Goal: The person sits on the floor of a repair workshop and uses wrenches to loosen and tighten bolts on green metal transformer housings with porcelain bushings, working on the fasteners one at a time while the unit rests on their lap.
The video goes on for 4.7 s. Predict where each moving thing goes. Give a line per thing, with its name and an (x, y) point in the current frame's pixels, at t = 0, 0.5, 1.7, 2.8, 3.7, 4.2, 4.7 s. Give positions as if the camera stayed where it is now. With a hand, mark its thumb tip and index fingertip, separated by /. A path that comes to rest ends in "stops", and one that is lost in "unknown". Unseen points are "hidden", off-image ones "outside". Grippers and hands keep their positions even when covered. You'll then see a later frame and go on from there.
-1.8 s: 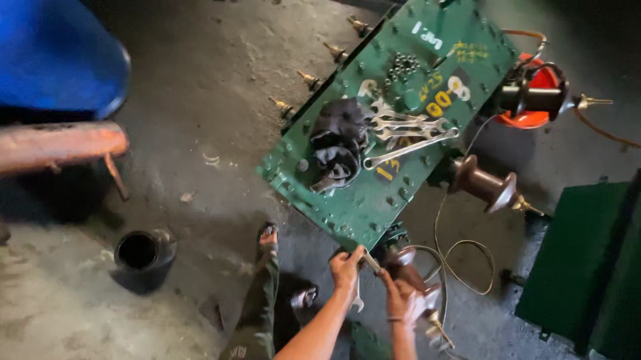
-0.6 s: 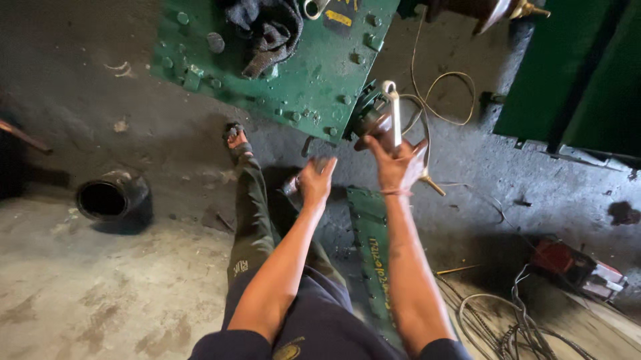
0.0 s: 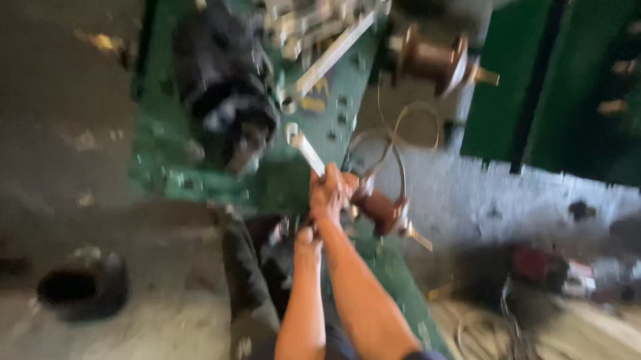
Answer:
long double-ended ring wrench: (320, 170) (322, 177) (321, 168) (324, 164) (332, 161) (318, 172) (315, 173)
silver open-ended wrench: (324, 245) (330, 229) hidden hidden hidden hidden hidden
left hand: (308, 199)/(318, 198) (310, 204)/(324, 201) (307, 195)/(320, 192) (305, 192)/(314, 186) (312, 194)/(319, 193) (308, 213)/(323, 208) (305, 212)/(320, 208)

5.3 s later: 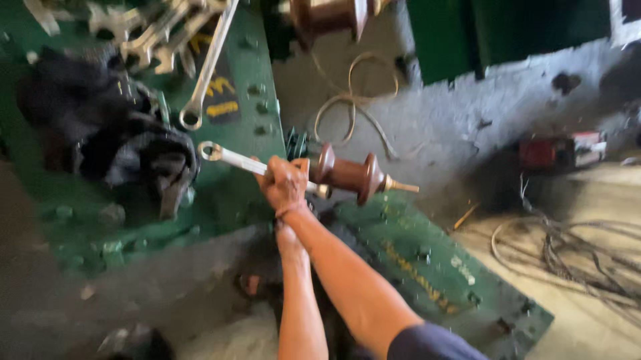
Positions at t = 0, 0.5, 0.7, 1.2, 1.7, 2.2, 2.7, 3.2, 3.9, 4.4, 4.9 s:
left hand: (286, 211)/(300, 201) (286, 209)/(300, 197) (284, 207)/(298, 196) (280, 198)/(294, 185) (282, 196)/(300, 187) (283, 199)/(300, 188) (298, 206)/(300, 201) (281, 207)/(297, 196) (289, 211)/(302, 202) (282, 211)/(295, 199) (284, 212)/(298, 202)

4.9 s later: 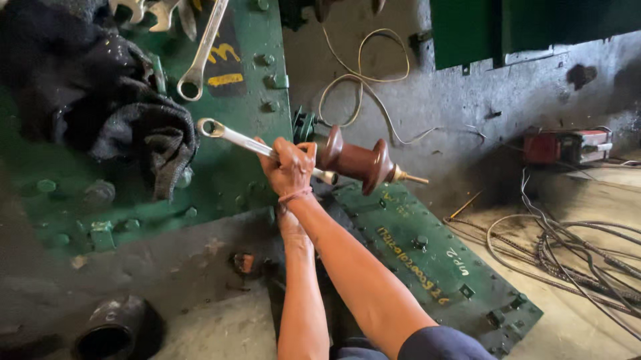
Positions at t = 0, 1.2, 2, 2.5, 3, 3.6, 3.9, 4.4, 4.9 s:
long double-ended ring wrench: (268, 151) (275, 149) (267, 151) (273, 166) (269, 162) (432, 99) (435, 98) (397, 48) (289, 78)
silver open-ended wrench: hidden hidden (181, 253) outside (236, 64) (329, 165) (307, 110) (276, 108) (303, 114)
left hand: (285, 193)/(300, 184) (284, 180)/(296, 176) (189, 262)/(184, 253) outside (122, 27)/(114, 15) (308, 158)/(307, 155) (285, 114)/(282, 113) (261, 117)/(254, 126) (255, 160)/(246, 143)
right hand: (255, 141)/(278, 158) (261, 147)/(281, 157) (253, 141)/(271, 155) (257, 153)/(277, 169) (259, 160)/(279, 168) (417, 94)/(424, 113) (424, 107)/(441, 117) (400, 63)/(416, 56) (285, 89)/(295, 69)

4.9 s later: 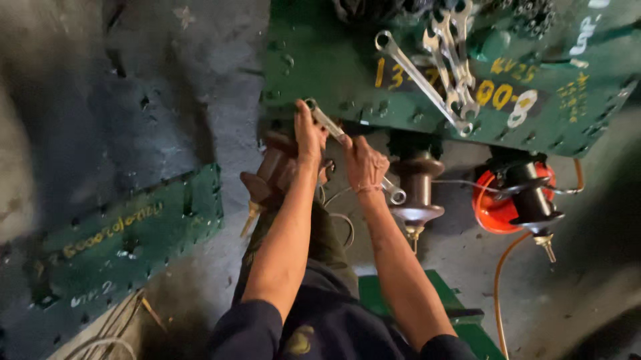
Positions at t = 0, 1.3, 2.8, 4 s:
long double-ended ring wrench: (354, 150) (354, 147) (362, 135) (358, 56)
silver open-ended wrench: (322, 155) hidden (337, 139) (358, 149)
left hand: (296, 102)/(309, 100) (300, 107)/(311, 118) (314, 106)/(323, 116) (328, 121)/(334, 126)
right hand: (347, 144)/(358, 156) (353, 122)/(364, 133) (364, 135)/(373, 147) (372, 76)/(381, 73)

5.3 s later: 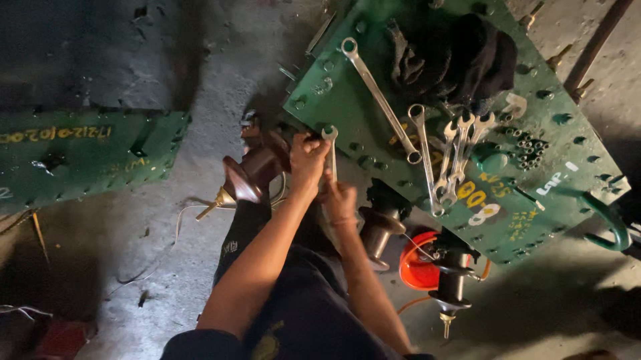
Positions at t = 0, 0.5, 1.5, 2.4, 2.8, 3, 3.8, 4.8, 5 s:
silver open-ended wrench: (332, 168) (368, 151) (316, 172) (361, 113) (303, 165) (316, 172) (369, 140) (299, 156) (349, 180)
left hand: (328, 141)/(320, 137) (303, 109)/(323, 121) (323, 140)/(316, 143) (329, 139)/(326, 129) (310, 133)/(318, 132) (322, 144)/(325, 137) (317, 126)/(318, 143) (297, 114)/(322, 122) (295, 116)/(320, 124)
right hand: (328, 168)/(324, 184) (399, 163)/(389, 167) (304, 172)/(298, 188) (393, 99)/(372, 89) (283, 172)/(288, 174) (299, 187)/(303, 186) (417, 148)/(396, 142) (290, 150)/(288, 151) (370, 192)/(355, 200)

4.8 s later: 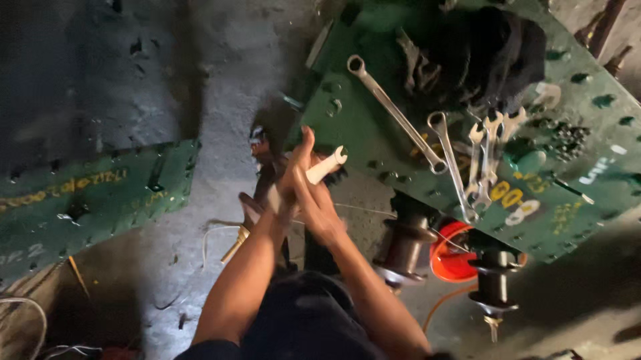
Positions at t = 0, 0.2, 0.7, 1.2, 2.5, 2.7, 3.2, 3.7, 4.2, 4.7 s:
silver open-ended wrench: (314, 176) (369, 190) (336, 196) hidden (356, 189) (378, 180) (316, 187) (383, 147) (381, 174) (375, 187)
left hand: (306, 132)/(332, 135) (304, 134)/(331, 136) (303, 136)/(328, 137) (306, 129)/(332, 139) (342, 156)/(339, 150) (341, 157)/(337, 156) (298, 131)/(331, 134) (299, 131)/(323, 152) (298, 134)/(326, 138) (299, 129)/(332, 143)
right hand: (304, 172)/(301, 172) (393, 201)/(378, 211) (329, 215)/(334, 217) (354, 154)/(337, 154) (350, 185)/(357, 193) (395, 189)/(391, 189) (295, 194)/(298, 192) (431, 149)/(409, 141) (434, 187)/(414, 186) (426, 202)/(398, 207)

